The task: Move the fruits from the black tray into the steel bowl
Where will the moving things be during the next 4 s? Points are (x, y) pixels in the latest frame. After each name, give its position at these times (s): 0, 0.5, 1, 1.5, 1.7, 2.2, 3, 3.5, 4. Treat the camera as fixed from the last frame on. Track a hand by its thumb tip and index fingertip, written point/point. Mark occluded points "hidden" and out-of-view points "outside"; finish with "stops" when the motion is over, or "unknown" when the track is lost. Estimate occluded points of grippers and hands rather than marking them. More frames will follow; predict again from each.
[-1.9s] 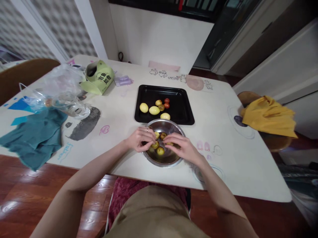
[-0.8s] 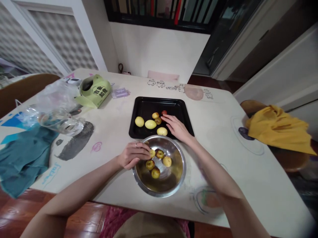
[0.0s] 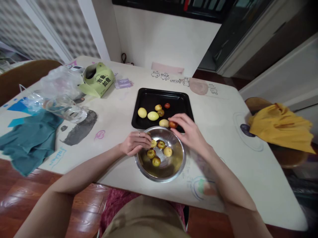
red jujube: (172, 124) (160, 154) stops
dark red jujube: (167, 106) (167, 106) (167, 106) (167, 106) (167, 106) (168, 108) (167, 142) (168, 144) (168, 149)
right hand: (173, 129)/(166, 122) (162, 153)/(154, 156) (160, 156)/(155, 155) (177, 117)/(172, 113) (171, 111)/(166, 103) (169, 112)/(164, 107) (168, 144)/(162, 141) (171, 144)/(164, 145) (172, 142)/(165, 141)

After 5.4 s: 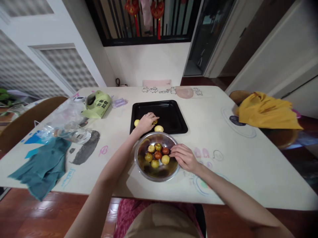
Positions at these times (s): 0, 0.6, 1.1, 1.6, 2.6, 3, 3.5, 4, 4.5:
yellow-brown jujube: (151, 117) (151, 117) (151, 117) (151, 117) (151, 117) (152, 117) (153, 117) (155, 125) (151, 158)
yellow jujube with brown spots: (155, 122) (156, 122) (157, 124) (160, 124) (164, 166) stops
left hand: (154, 124)/(159, 119) (156, 121)/(159, 119) (154, 126)/(161, 124) (159, 128)/(164, 124) (161, 165)/(165, 166) (158, 126)/(161, 122) (151, 120)/(154, 117) (157, 129)/(158, 123) (151, 164)/(155, 159)

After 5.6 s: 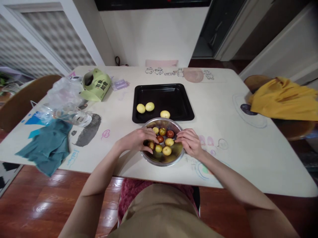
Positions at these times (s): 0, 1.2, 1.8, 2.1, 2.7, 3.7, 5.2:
large yellow oval fruit: (165, 114) (165, 114) (165, 114) (164, 114) (169, 111) (159, 133) (159, 135)
large yellow oval fruit: (141, 108) (141, 108) (141, 108) (141, 108) (141, 108) (141, 108) (152, 117)
left hand: (155, 155)/(159, 146) (156, 136)/(159, 132) (153, 130)/(158, 130) (152, 131)/(159, 131) (149, 128)/(157, 129) (145, 126)/(152, 128) (155, 126)/(154, 111)
right hand: (182, 141)/(175, 143) (182, 140)/(175, 143) (171, 112)/(166, 113) (165, 117)/(160, 111) (167, 116)/(164, 106) (157, 142)/(150, 131) (164, 126)/(156, 120)

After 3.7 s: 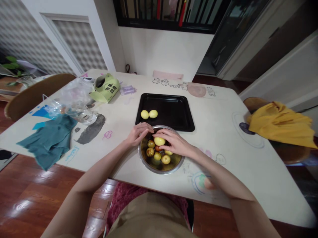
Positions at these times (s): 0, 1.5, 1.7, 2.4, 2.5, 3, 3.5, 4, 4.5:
large yellow oval fruit: (145, 114) (155, 124) (160, 135) (166, 153) (166, 153) (166, 150) stops
left hand: (148, 131)/(154, 134) (157, 133)/(158, 119) (162, 146)/(163, 126) (160, 144)/(166, 137) (160, 143)/(166, 138) (160, 145)/(165, 140) (152, 125)/(156, 119) (153, 118)/(157, 111) (153, 120)/(153, 111)
right hand: (157, 148)/(152, 137) (166, 134)/(158, 127) (164, 138)/(155, 133) (169, 157)/(163, 155) (168, 157)/(163, 155) (168, 154)/(163, 150) (168, 144)/(166, 140) (177, 145)/(173, 142) (181, 147)/(172, 144)

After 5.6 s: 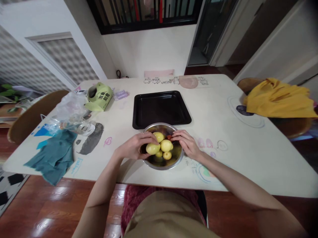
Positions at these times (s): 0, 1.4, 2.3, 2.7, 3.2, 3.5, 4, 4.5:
steel bowl: (161, 146) (161, 146) (161, 145) (161, 141) (163, 113) (162, 102) (162, 102) (169, 95)
dark red jujube: (169, 138) (169, 138) (170, 138) (171, 136) (175, 110) (171, 99) (168, 102) (172, 109)
yellow jujube with brown spots: (167, 155) (167, 155) (167, 157) (166, 153) (165, 124) (164, 111) (164, 112) hidden
large yellow oval fruit: (158, 137) (158, 137) (158, 137) (160, 133) (161, 105) (155, 99) (142, 121) (142, 121)
large yellow oval fruit: (166, 145) (166, 145) (166, 146) (167, 142) (167, 113) (162, 102) (161, 105) (155, 110)
large yellow-green oval fruit: (153, 148) (153, 147) (153, 146) (153, 141) (154, 113) (156, 110) (157, 113) (148, 115)
yellow-green jujube: (159, 154) (159, 154) (158, 154) (158, 150) (159, 122) hidden hidden hidden
left hand: (153, 153)/(160, 146) (139, 122)/(145, 125) (140, 123)/(147, 125) (138, 122)/(146, 125) (137, 121)/(139, 115) (146, 125)/(142, 116) (149, 129)/(143, 116) (149, 129)/(143, 116)
right hand: (180, 141)/(171, 141) (184, 135)/(175, 134) (174, 142)/(172, 140) (177, 141)/(174, 138) (176, 113)/(175, 113) (171, 100)/(170, 99) (174, 98)/(174, 94) (180, 95)/(181, 86)

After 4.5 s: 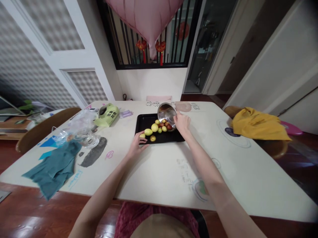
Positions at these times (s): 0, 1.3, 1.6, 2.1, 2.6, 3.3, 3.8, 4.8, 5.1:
steel bowl: (167, 116) (165, 161) stops
dark red jujube: (169, 128) hidden (161, 137) (163, 138) (165, 137) (163, 147) (163, 150) stops
left hand: (149, 144)/(144, 132) (143, 141)/(149, 137) (148, 147)/(155, 148) (150, 149)/(157, 155) stops
right hand: (175, 116)/(177, 110) (164, 138)/(165, 139) (165, 135)/(161, 135) (163, 139)/(161, 139) (165, 139)/(161, 139) (164, 149)/(160, 150) (164, 151)/(160, 153) (166, 136)/(161, 133) (165, 137)/(160, 133)

